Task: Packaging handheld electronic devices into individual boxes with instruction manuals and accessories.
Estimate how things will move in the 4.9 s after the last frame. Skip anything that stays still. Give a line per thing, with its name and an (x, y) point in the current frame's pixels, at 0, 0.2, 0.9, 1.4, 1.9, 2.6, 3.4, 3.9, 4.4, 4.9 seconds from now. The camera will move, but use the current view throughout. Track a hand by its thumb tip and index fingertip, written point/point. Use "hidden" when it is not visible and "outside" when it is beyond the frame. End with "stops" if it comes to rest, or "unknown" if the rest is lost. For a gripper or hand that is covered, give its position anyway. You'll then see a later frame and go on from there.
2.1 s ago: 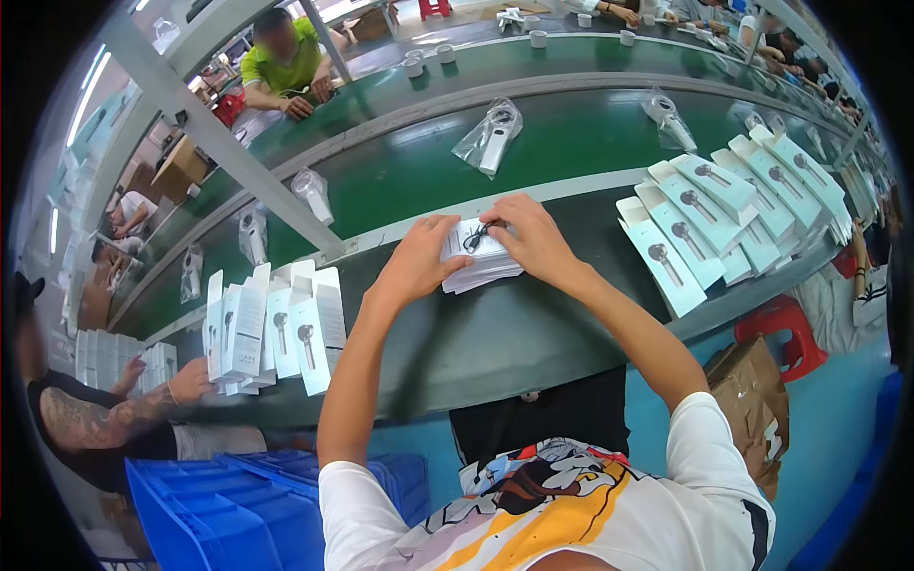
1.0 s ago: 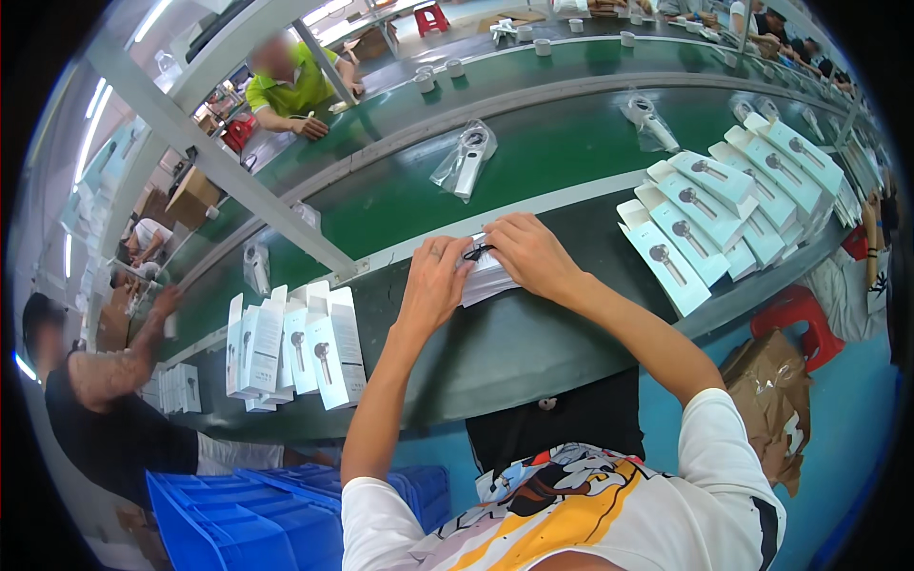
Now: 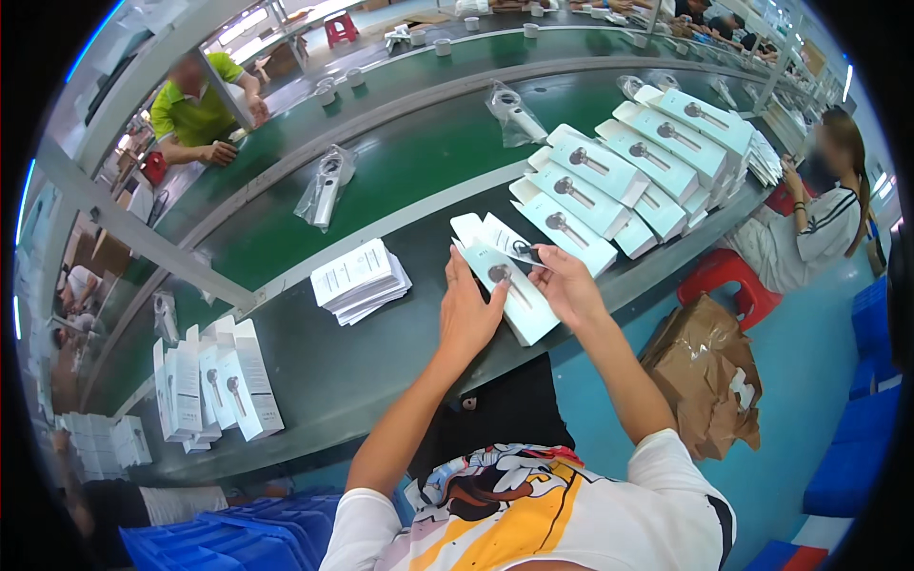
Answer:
folded white instruction manual: (511, 243) (525, 237) (518, 279) (507, 308) (498, 303) (502, 321) (490, 316) hidden hidden hidden
small coiled black cable: (526, 251) (541, 250) (526, 270) (507, 301) (505, 297) (492, 318) (492, 320) hidden hidden hidden
pale mint product box: (508, 291) (511, 300) (433, 334) (416, 352) (415, 354) (419, 351) (424, 347) (385, 355) (194, 383) (218, 376)
pale mint product box: (598, 166) (598, 166) (598, 166) (598, 166) (598, 166) (598, 166) (598, 166) (598, 166) (579, 185) (577, 211)
left hand: (496, 284)/(451, 245) (493, 280)/(456, 237) (448, 351)/(443, 287) (439, 365)/(451, 309) (439, 365)/(454, 309) (441, 364)/(463, 315) (448, 369)/(469, 320) (399, 384)/(399, 327) (201, 369)/(173, 343) (514, 361)/(522, 302)
right hand: (544, 249)/(534, 249) (558, 251)/(549, 249) (538, 259)/(534, 256) (515, 287)/(512, 286) (524, 287)/(518, 281) (509, 307)/(506, 303) (493, 323)/(488, 312) (530, 229)/(529, 201) (601, 210)/(610, 183) (582, 249)/(601, 230)

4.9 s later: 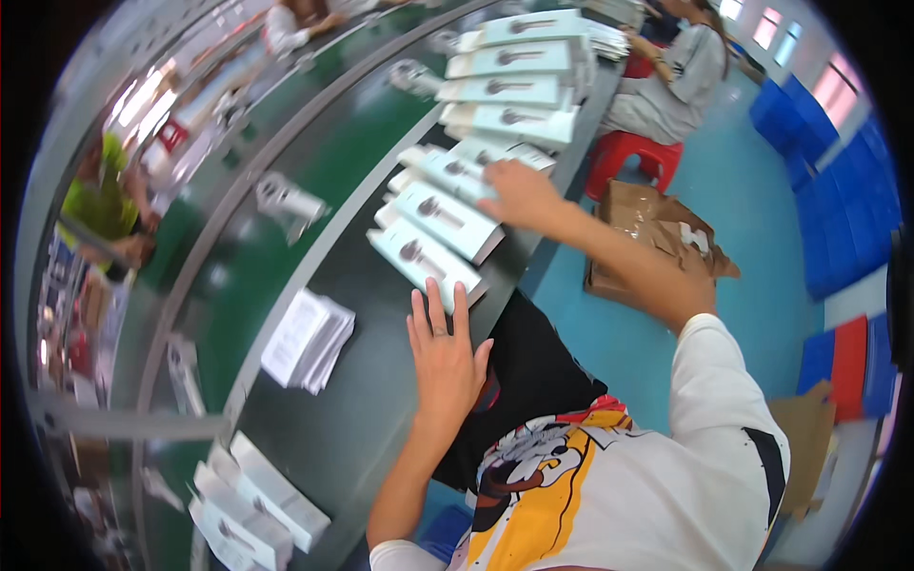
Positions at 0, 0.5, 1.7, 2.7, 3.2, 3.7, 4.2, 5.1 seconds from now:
pale mint product box: (460, 176) (536, 147) hidden hidden hidden hidden hidden hidden
left hand: (483, 341)/(457, 285) (438, 276)/(418, 240) (722, 360)/(714, 363) (724, 557)/(719, 555) unknown
right hand: (483, 206)/(492, 180) (523, 206)/(521, 186) (646, 443)/(635, 443) (650, 509)/(648, 501) (618, 546)/(614, 540) outside outside outside

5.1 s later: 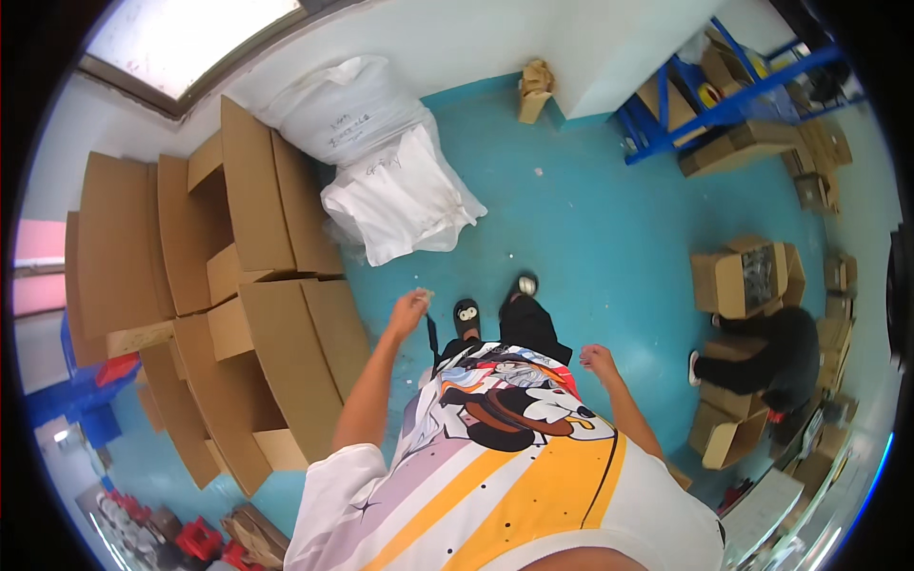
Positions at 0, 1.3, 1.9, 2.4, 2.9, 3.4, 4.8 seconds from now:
white woven sack: (401, 203) (362, 172) (380, 167) (378, 172) (394, 193) (392, 186) (401, 173)
left hand: (423, 303)/(423, 294) (354, 149)/(356, 162) (391, 199)/(393, 203) (402, 164)/(396, 161) (398, 170)/(392, 175) (401, 170)/(399, 176) (461, 119)/(476, 127)
right hand: (583, 351)/(580, 351) (382, 180)/(378, 170) (419, 124)/(423, 118) (409, 139)/(408, 132) (427, 159)/(430, 153) (426, 162)/(411, 159) (428, 152)/(415, 158)

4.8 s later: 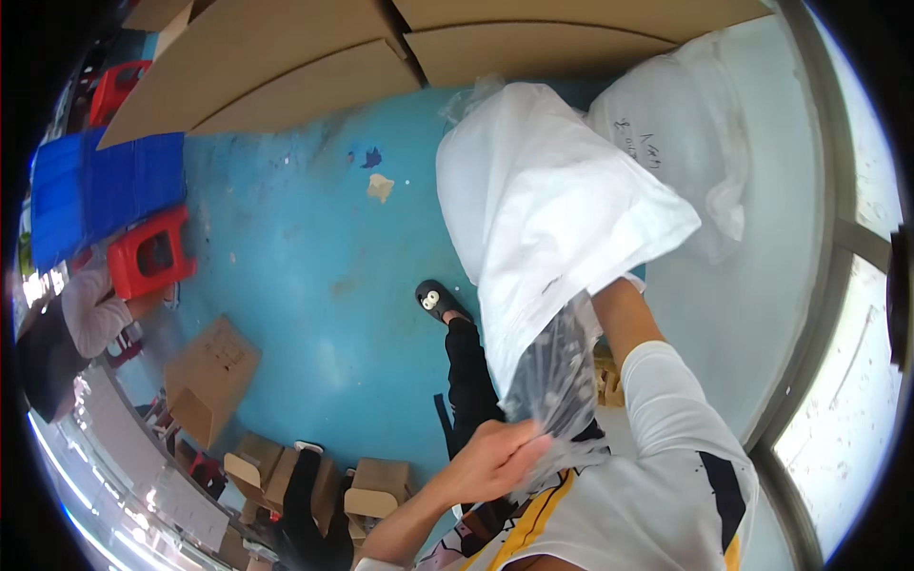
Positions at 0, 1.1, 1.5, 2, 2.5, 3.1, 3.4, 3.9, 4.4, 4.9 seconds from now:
white woven sack: (546, 207) (537, 184) (575, 223) (536, 266) (553, 210) (517, 171) (517, 171) (517, 171) hidden hidden
clear bag of black cables: (551, 378) (657, 419) outside (333, 548) (338, 516) (318, 469) (229, 469) (182, 434) (168, 417) (188, 453)
clear bag of black cables: hidden hidden (645, 319) (635, 299) (624, 258) hidden hidden hidden hidden hidden
left hand: (546, 443)/(524, 456) (685, 493)/(650, 499) outside outside/(274, 564) (296, 553)/(283, 522) (399, 551)/(399, 542) (292, 540)/(293, 525) (187, 465)/(190, 429) (167, 439)/(176, 429) (197, 469)/(203, 462)
right hand: (563, 259)/(560, 237) (624, 212)/(623, 190) (729, 312)/(706, 271) (696, 291)/(679, 237) (618, 236)/(626, 209) (339, 390)/(320, 414) (247, 446)/(243, 435) (137, 407)/(153, 409) (171, 407)/(189, 401) (180, 437)/(183, 432)

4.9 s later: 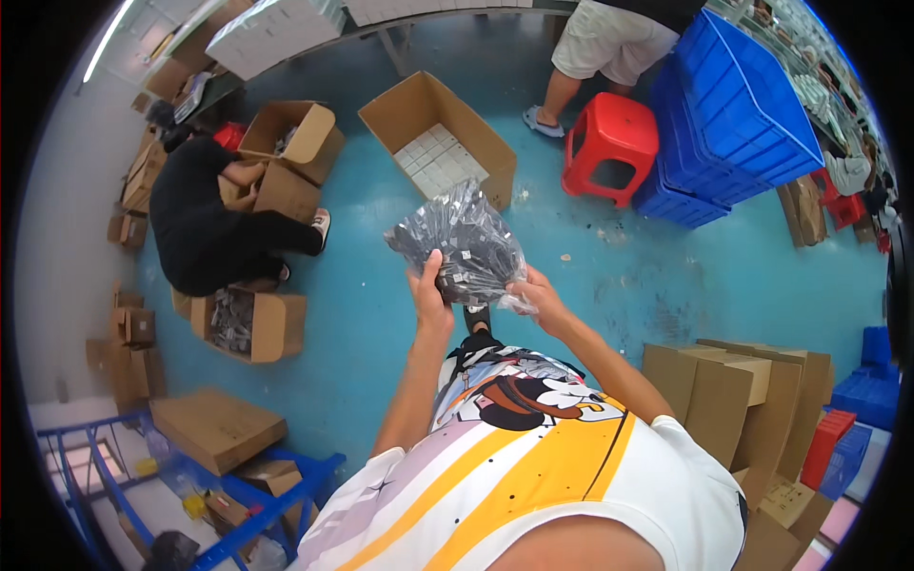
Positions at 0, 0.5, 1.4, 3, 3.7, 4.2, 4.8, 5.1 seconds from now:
clear bag of black cables: (463, 248) (583, 175) (783, 277) (819, 194) (822, 142) (811, 112) (787, 82) (765, 48)
left hand: (439, 258)/(431, 246) (549, 164)/(556, 164) (789, 276)/(790, 270) (831, 188)/(825, 189) (825, 138)/(819, 127) (808, 106)/(807, 102) (785, 70)/(782, 69) (763, 46)/(761, 44)
right hand: (509, 291)/(501, 274) (604, 219)/(613, 196) (793, 278)/(789, 280) (826, 197)/(825, 193) (824, 137)/(821, 133) (813, 114)/(812, 110) (777, 69)/(776, 68) (761, 36)/(760, 35)

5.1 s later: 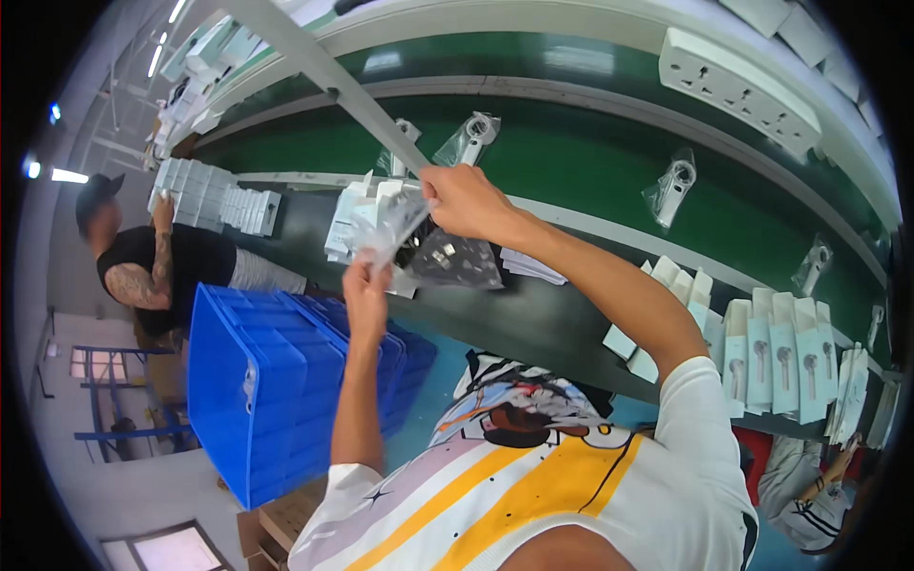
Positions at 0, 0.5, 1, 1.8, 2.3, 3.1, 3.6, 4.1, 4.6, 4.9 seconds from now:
clear bag of black cables: (443, 246) (445, 215) (446, 203) (446, 213) (449, 204) (462, 190) (456, 181) (457, 194) stops
left hand: (384, 262)/(389, 252) (403, 178)/(406, 173) (407, 160)/(417, 161) (431, 210)/(401, 186) (452, 244)/(431, 218) (476, 229)/(432, 204) (470, 212)/(448, 183) (408, 158)/(398, 134) (413, 145)/(414, 150) (407, 143)/(411, 148)
right hand: (441, 197)/(436, 195) (457, 175)/(462, 175) (447, 152)/(454, 157) (433, 196)/(430, 172) (440, 221)/(445, 190) (456, 204)/(459, 184) (446, 211)/(448, 200) (443, 223)/(441, 213) (447, 239)/(442, 223) (455, 250)/(446, 238)

